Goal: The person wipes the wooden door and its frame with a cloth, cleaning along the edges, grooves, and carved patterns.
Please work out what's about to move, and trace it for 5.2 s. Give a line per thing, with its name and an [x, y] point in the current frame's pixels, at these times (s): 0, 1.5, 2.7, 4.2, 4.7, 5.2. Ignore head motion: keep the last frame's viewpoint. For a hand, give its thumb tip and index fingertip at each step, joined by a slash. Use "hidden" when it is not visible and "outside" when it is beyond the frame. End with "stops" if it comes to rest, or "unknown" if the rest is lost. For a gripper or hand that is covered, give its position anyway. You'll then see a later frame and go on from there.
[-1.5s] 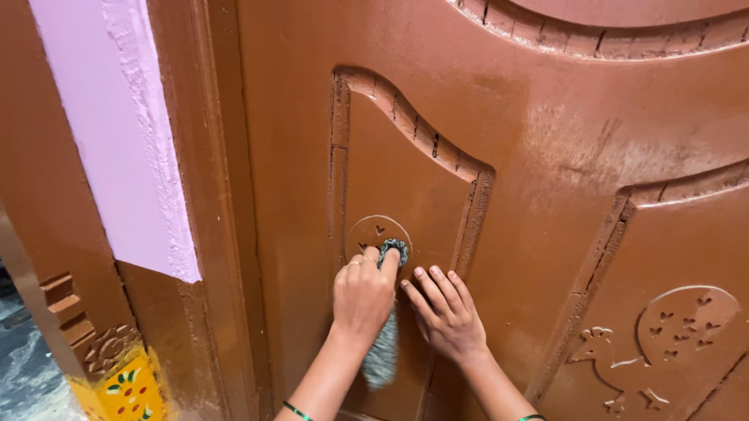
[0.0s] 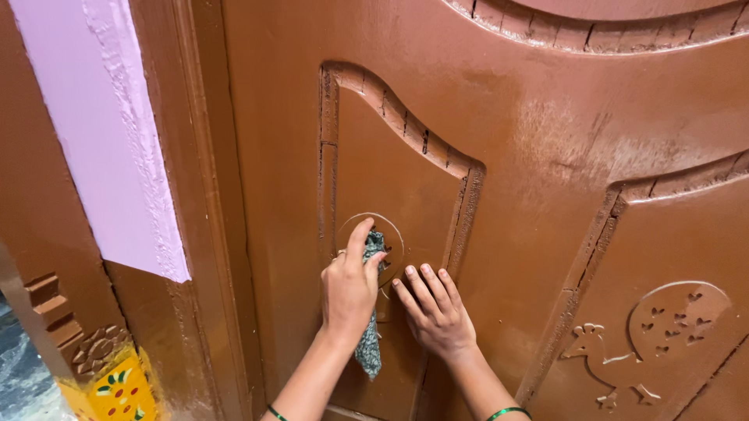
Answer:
green patterned cloth: [370, 322] [370, 339] [372, 350] [377, 336] [360, 356] [365, 351]
left hand: [375, 254]/[369, 233] [380, 253]/[383, 249] [377, 258]/[383, 252] [381, 266]/[380, 257] [377, 269]/[382, 261] [378, 268]/[384, 262]

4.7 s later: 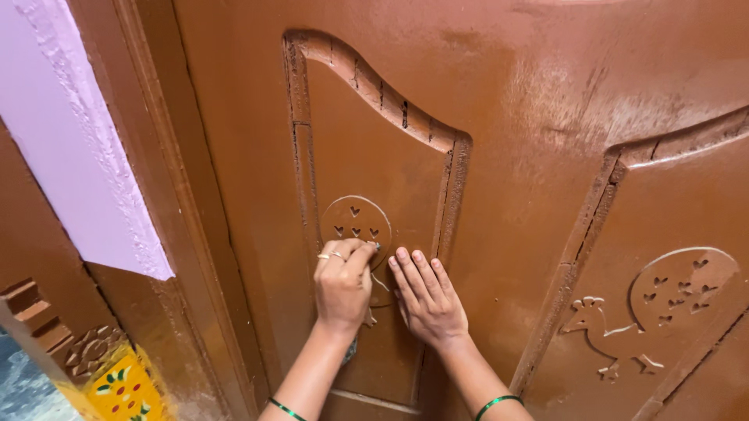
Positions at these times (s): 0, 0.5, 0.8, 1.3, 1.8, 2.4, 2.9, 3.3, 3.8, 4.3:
green patterned cloth: [351, 349] [356, 344] [361, 344] [373, 329] [371, 330] [362, 337] [341, 311] [347, 343] [343, 351] [338, 348]
left hand: [364, 257]/[369, 249] [366, 256]/[370, 249] [371, 255]/[369, 255] [372, 251]/[367, 255] [369, 255]/[363, 258] [369, 253]/[362, 257] [321, 234]/[319, 237] [354, 234]/[353, 233] [351, 236]/[351, 235] [346, 234]/[346, 235]

